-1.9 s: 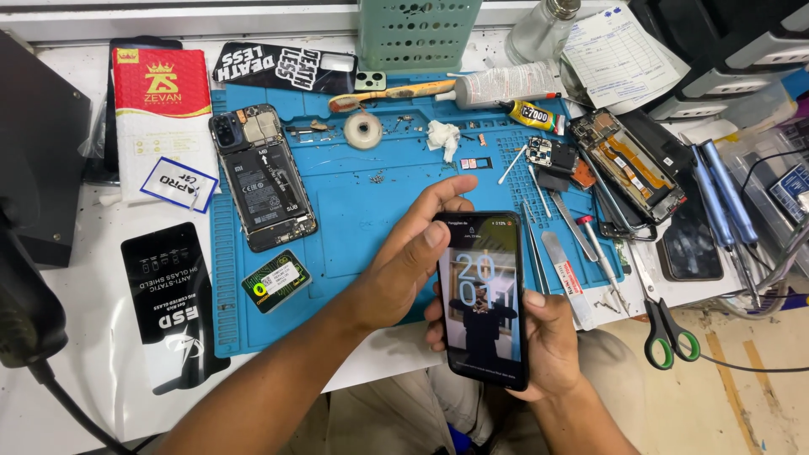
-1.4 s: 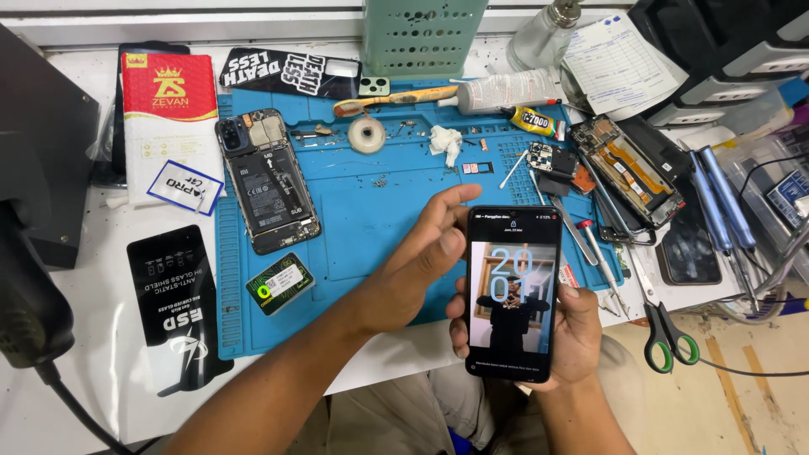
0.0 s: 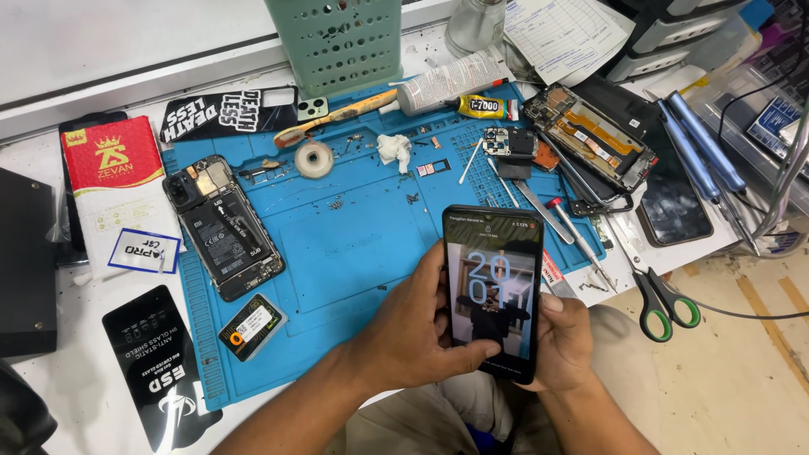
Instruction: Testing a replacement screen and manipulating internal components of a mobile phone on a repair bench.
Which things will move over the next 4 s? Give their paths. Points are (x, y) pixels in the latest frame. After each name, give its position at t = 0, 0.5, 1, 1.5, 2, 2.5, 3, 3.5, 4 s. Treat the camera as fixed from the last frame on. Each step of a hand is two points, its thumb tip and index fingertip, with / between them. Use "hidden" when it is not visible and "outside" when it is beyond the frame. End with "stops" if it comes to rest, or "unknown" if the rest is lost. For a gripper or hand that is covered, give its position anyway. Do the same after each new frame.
black smartphone: (492, 292) (488, 294) (491, 297) (493, 292) (460, 266) (457, 268) (451, 267) (462, 260) (434, 179)
left hand: (496, 351)/(479, 253) (495, 355)/(474, 243) (495, 355)/(479, 253) (494, 342)/(473, 244) (432, 264)/(431, 266) (433, 269)/(425, 266) (433, 266)/(429, 260) (435, 270)/(439, 258) (400, 242)/(432, 229)
right hand: (547, 297)/(487, 275) (541, 303)/(477, 279) (550, 298)/(481, 280) (544, 285)/(477, 268) (506, 282)/(450, 254) (542, 235)/(533, 189) (515, 225)/(507, 197) (528, 231)/(518, 212) (534, 219)/(544, 200)

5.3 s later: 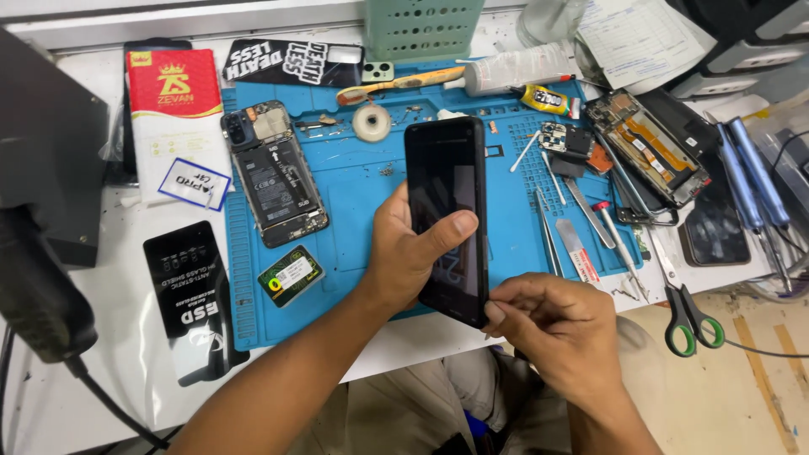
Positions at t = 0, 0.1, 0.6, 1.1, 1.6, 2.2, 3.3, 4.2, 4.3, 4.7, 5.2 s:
black smartphone: (449, 220) (446, 219) (450, 209) (444, 208) (445, 213) (445, 219) (476, 254) (482, 288) (482, 289) (479, 298) (485, 308)
left hand: (470, 216)/(460, 184) (469, 214)/(458, 181) (462, 210)/(443, 177) (469, 207)/(454, 175) (470, 209)/(456, 179) (467, 210)/(455, 187) (507, 259)/(489, 227) (508, 305)/(506, 269) (508, 305)/(506, 269) (514, 316)/(510, 279) (512, 331)/(509, 292)
right hand: (490, 308)/(493, 299) (489, 304)/(491, 298) (494, 291)/(492, 265) (488, 283)/(491, 246) (484, 289)/(490, 237) (482, 287)/(489, 234) (537, 216)/(539, 167) (575, 254)/(562, 229) (575, 254)/(563, 230) (577, 271)/(554, 237) (584, 303)/(556, 244)

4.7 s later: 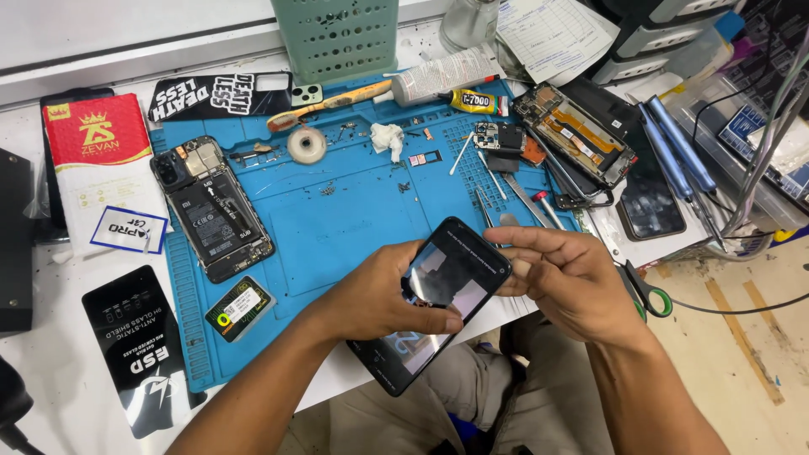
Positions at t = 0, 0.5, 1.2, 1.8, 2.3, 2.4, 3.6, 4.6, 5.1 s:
black smartphone: (429, 306) (432, 315) (436, 346) (436, 348) (385, 193) (368, 197) (337, 189) (366, 203) (388, 218)
left hand: (459, 319)/(454, 283) (457, 335)/(454, 296) (450, 381)/(444, 339) (444, 364)/(447, 319) (374, 193)/(388, 175) (369, 188)/(373, 177) (352, 188)/(345, 176) (390, 208)/(371, 177) (417, 231)/(393, 200)
right hand: (519, 266)/(494, 235) (525, 297)/(492, 243) (518, 298)/(472, 272) (504, 312)/(477, 284) (442, 259)/(457, 216) (430, 263)/(442, 219) (412, 257)/(404, 215) (419, 273)/(413, 222) (433, 264)/(421, 222)

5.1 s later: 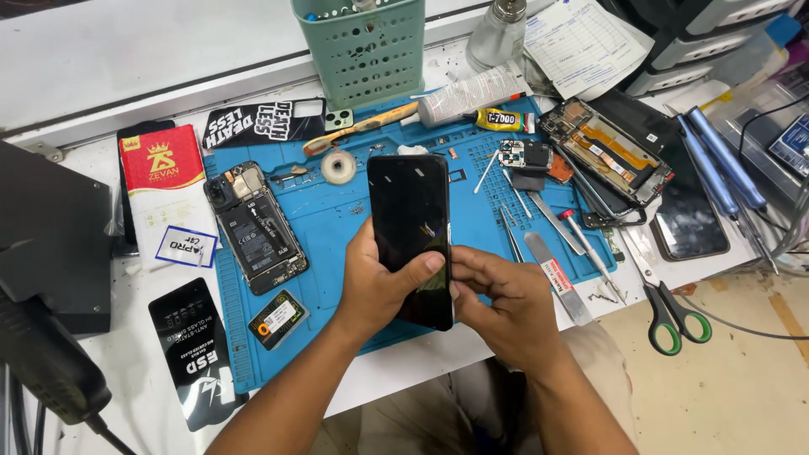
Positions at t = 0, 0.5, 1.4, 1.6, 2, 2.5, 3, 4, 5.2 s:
black smartphone: (412, 241) (418, 248) (442, 249) (451, 253) (467, 265) (473, 272) (468, 268) (478, 276) (390, 243)
left hand: (439, 255)/(417, 224) (445, 264)/(422, 237) (470, 310)/(425, 203) (473, 318)/(428, 202) (479, 339)/(440, 212) (483, 339)/(439, 214) (479, 339)/(437, 217) (473, 355)/(448, 221) (393, 298)/(425, 219)
right hand: (454, 286)/(443, 247) (459, 283)/(452, 262) (470, 273)/(470, 259) (484, 264)/(499, 222) (503, 260)/(525, 188) (518, 245)/(520, 206) (510, 255)/(506, 201) (545, 236)/(534, 224) (402, 334)/(397, 272)

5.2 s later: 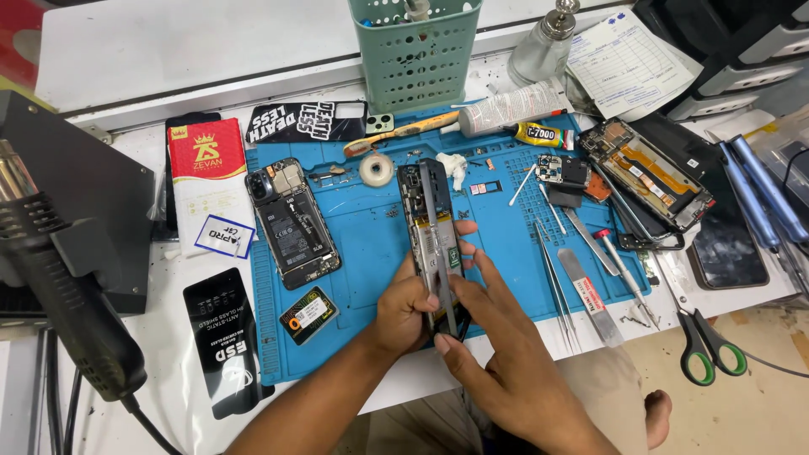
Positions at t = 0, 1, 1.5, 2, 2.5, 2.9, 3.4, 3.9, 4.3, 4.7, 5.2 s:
black smartphone: (434, 248) (431, 248) (462, 239) (468, 235) (464, 237) (478, 246) (481, 250) (475, 250) (482, 254) (484, 252) (479, 247)
left hand: (432, 303)/(467, 227) (397, 223)/(451, 215) (479, 291)/(465, 209) (474, 291)/(476, 230) (469, 284)/(463, 225) (483, 281)/(479, 256) (502, 295)/(479, 259) (499, 297)/(480, 263) (493, 295)/(490, 258) (510, 300)/(488, 274) (507, 292)/(483, 261)
right hand: (443, 339)/(440, 277) (439, 335)/(454, 270) (459, 327)/(466, 266) (458, 335)/(469, 268) (456, 339)/(462, 276) (474, 340)/(490, 271) (511, 326)/(510, 295) (520, 319)/(523, 306) (537, 324)/(545, 319) (631, 369)/(625, 344) (688, 303)/(703, 304)

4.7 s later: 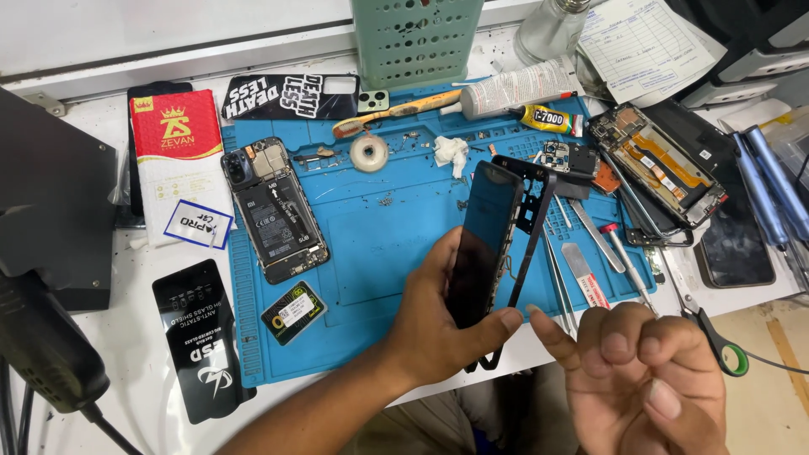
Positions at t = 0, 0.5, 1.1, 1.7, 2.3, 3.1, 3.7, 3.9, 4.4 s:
black smartphone: (490, 253) (484, 245) (474, 244) (487, 259) (486, 258) (480, 259) (480, 259) (483, 262) (487, 257)
metal tweezers: (559, 278) (559, 278) (592, 261) (600, 371) (583, 365) (564, 362) (567, 363) (573, 365) (604, 367)
left hand: (521, 310)/(493, 276) (515, 297)/(487, 260) (489, 277)/(474, 247) (514, 304)/(491, 266) (520, 305)/(498, 256) (516, 298)/(490, 266) (515, 295)/(496, 264) (519, 298)/(496, 263) (522, 306)/(490, 262)
right hand: (655, 391)/(649, 362) (716, 314)/(731, 315) (593, 296)/(593, 302) (565, 345)/(589, 339) (542, 326)/(571, 332) (527, 316)/(548, 327) (531, 315)/(551, 326) (535, 315)/(556, 323) (549, 319)/(574, 325)

